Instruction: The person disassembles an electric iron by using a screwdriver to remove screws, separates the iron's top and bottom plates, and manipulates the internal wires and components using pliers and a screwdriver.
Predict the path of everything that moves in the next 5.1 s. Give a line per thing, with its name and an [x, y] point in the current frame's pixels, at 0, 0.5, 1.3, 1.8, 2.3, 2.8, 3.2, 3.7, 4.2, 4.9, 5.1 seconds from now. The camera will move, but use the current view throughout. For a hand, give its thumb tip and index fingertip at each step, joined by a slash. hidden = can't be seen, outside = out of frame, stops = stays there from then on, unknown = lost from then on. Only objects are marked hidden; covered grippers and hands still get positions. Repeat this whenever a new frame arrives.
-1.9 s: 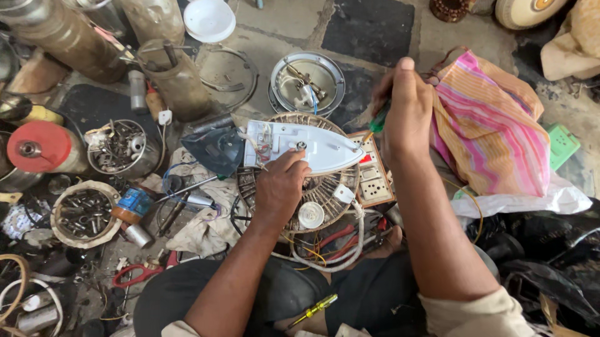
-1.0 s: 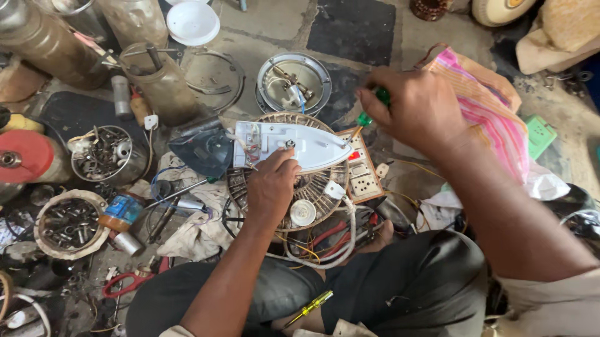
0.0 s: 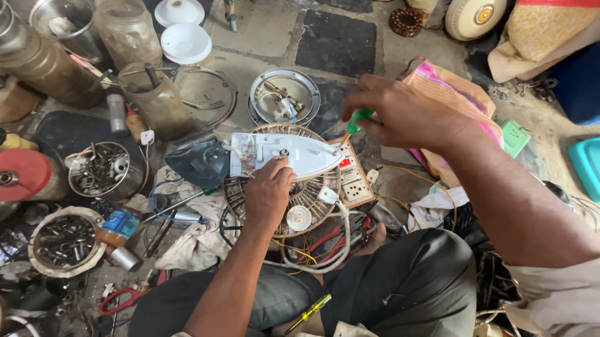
green-handled screwdriver with orange shaft: [352, 128] [367, 111] [384, 153] [393, 175] stops
left hand: [294, 177]/[290, 173] [295, 177]/[290, 171] [295, 174]/[292, 169] [295, 178]/[294, 172] [340, 159]/[349, 161] [386, 172]/[376, 157] [274, 167]/[269, 141] [227, 185]/[216, 165] [245, 183]/[228, 162] [248, 181]/[232, 152] [247, 181]/[232, 155]
right hand: [357, 127]/[345, 117] [386, 100]/[374, 78] [338, 152]/[337, 146] [351, 142]/[352, 136] [356, 177]/[356, 163] [385, 142]/[388, 133] [372, 145]/[373, 142] [361, 144]/[362, 129] [344, 164]/[336, 145] [333, 152]/[332, 136] [334, 156]/[330, 143]

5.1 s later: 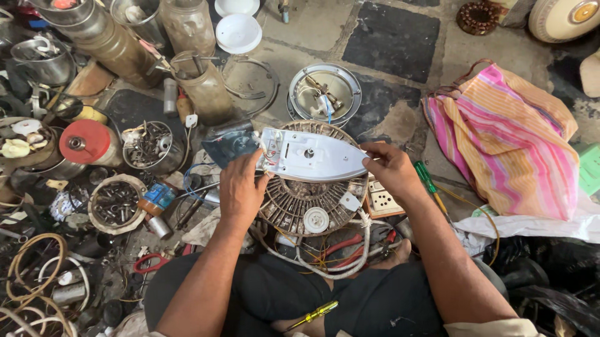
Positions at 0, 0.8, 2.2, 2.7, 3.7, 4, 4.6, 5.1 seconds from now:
white iron top plate: [314, 156] [317, 154] [267, 123] [281, 117] [298, 116] [299, 108] [300, 106] [297, 101]
metal iron soleplate: hidden [322, 179] [308, 162] [307, 163] [316, 168] [314, 165] [315, 174] [315, 174]
left hand: [271, 175]/[259, 149] [278, 177]/[261, 150] [271, 166]/[252, 142] [274, 168]/[253, 145] [280, 169]/[257, 148] [279, 167]/[260, 154] [283, 166]/[262, 158] [290, 174]/[261, 155]
right hand: [364, 162]/[363, 146] [376, 153]/[367, 142] [352, 178]/[355, 162] [354, 173]/[353, 160] [293, 193]/[291, 169] [298, 189]/[297, 171] [309, 229]/[304, 216] [349, 284]/[344, 271]

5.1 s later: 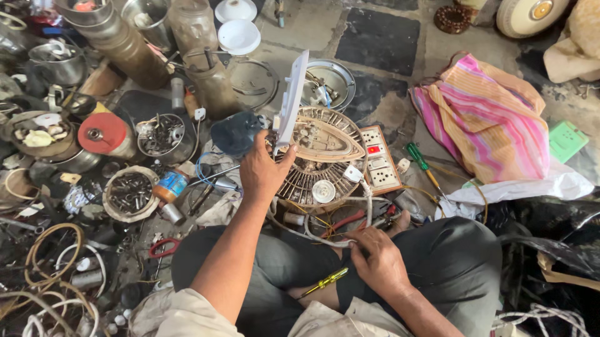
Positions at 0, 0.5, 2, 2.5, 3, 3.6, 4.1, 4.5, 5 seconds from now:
left hand: [294, 150]/[267, 134] [272, 192]/[255, 178] [314, 306]/[315, 300] outside/[161, 327] outside [276, 206]/[276, 193] [335, 258]/[327, 250] [335, 243]/[313, 244] [329, 234]/[313, 230]
right hand: [354, 247]/[349, 235] [371, 203]/[380, 181] [370, 178]/[374, 175] unknown

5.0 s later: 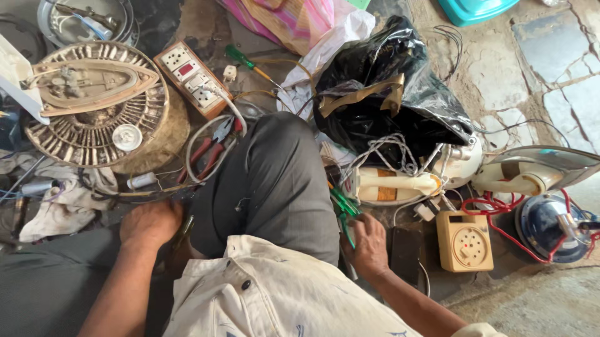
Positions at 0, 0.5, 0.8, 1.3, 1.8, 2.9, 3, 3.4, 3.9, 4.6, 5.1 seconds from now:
teal-handled long-nose pliers: [348, 227] [334, 207] [322, 188] [288, 137] [93, 118] [81, 118] [81, 119] [76, 117] [67, 121] [68, 118] [60, 119]
left hand: [178, 199]/[166, 203] [183, 200]/[176, 209] [193, 206]/[187, 214] [195, 215]/[195, 216] [195, 221]/[199, 221] [196, 221]/[200, 221] [197, 223]/[201, 224] [197, 221]/[200, 222] stops
right hand: [344, 238]/[351, 221] [336, 212]/[342, 196] [325, 187]/[331, 172] [292, 171]/[269, 157] [158, 131]/[153, 133] [153, 132]/[149, 133] [153, 131]/[150, 133] [149, 126]/[145, 128] [141, 123]/[139, 128] [139, 117]/[139, 123] [135, 117]/[136, 125]

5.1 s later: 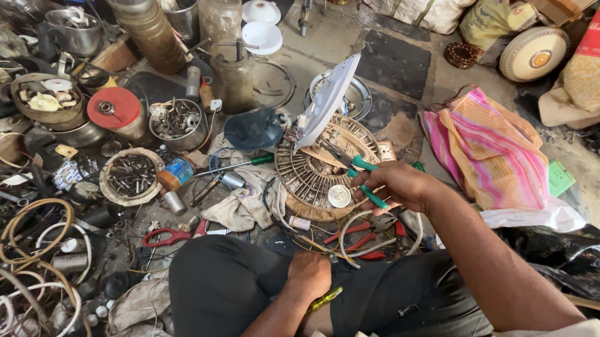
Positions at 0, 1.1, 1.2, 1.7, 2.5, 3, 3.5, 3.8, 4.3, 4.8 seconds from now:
white iron top plate: [327, 100] [327, 100] [327, 100] [327, 100] [327, 100] [347, 121] [350, 121] [342, 111] [312, 88] [309, 89]
metal iron soleplate: [338, 147] [338, 147] [338, 147] [338, 147] [338, 147] [348, 150] [356, 150] [340, 146] [331, 145] [336, 145]
teal-handled long-nose pliers: [355, 166] [361, 239] [335, 249] [317, 312] [323, 297] stops
white power plug with cord: [389, 172] [389, 172] [389, 172] [387, 177] [404, 187] [414, 188] stops
left hand: [322, 269]/[322, 269] [352, 256]/[352, 253] [339, 245]/[351, 248] [305, 309]/[302, 297] [325, 184]/[319, 166] [322, 148]/[315, 145] [331, 151]/[321, 153] [318, 136]/[310, 120] [306, 129]/[296, 113] [306, 131]/[294, 114]
right hand: [370, 181]/[357, 183] [362, 273]/[356, 252] [343, 286]/[340, 257] [386, 186]/[398, 185] [406, 171]/[410, 166] [358, 167]/[371, 138] [358, 162]/[373, 128] [348, 159]/[357, 129] [352, 169]/[354, 153] [318, 158]/[311, 141]

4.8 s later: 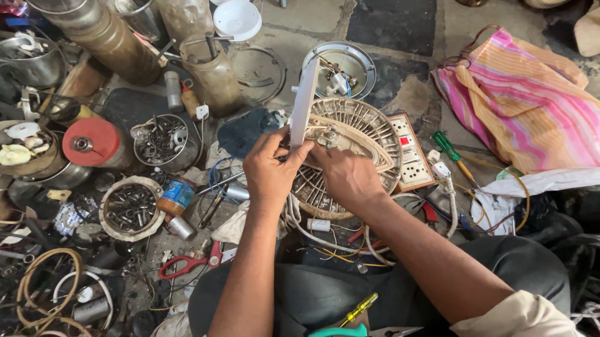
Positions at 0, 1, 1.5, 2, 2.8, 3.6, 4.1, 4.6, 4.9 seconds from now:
teal-handled long-nose pliers: [358, 331] [358, 331] [365, 336] [356, 336] [460, 275] [416, 316] [358, 215] [345, 205] [347, 205]
right hand: [328, 165]/[317, 147] [401, 196]/[401, 187] outside/[367, 324] [370, 334]/[358, 326] [496, 280]/[478, 251] [428, 326]/[405, 284] [362, 243]/[361, 234] [355, 233]/[346, 223] [362, 231]/[351, 224]

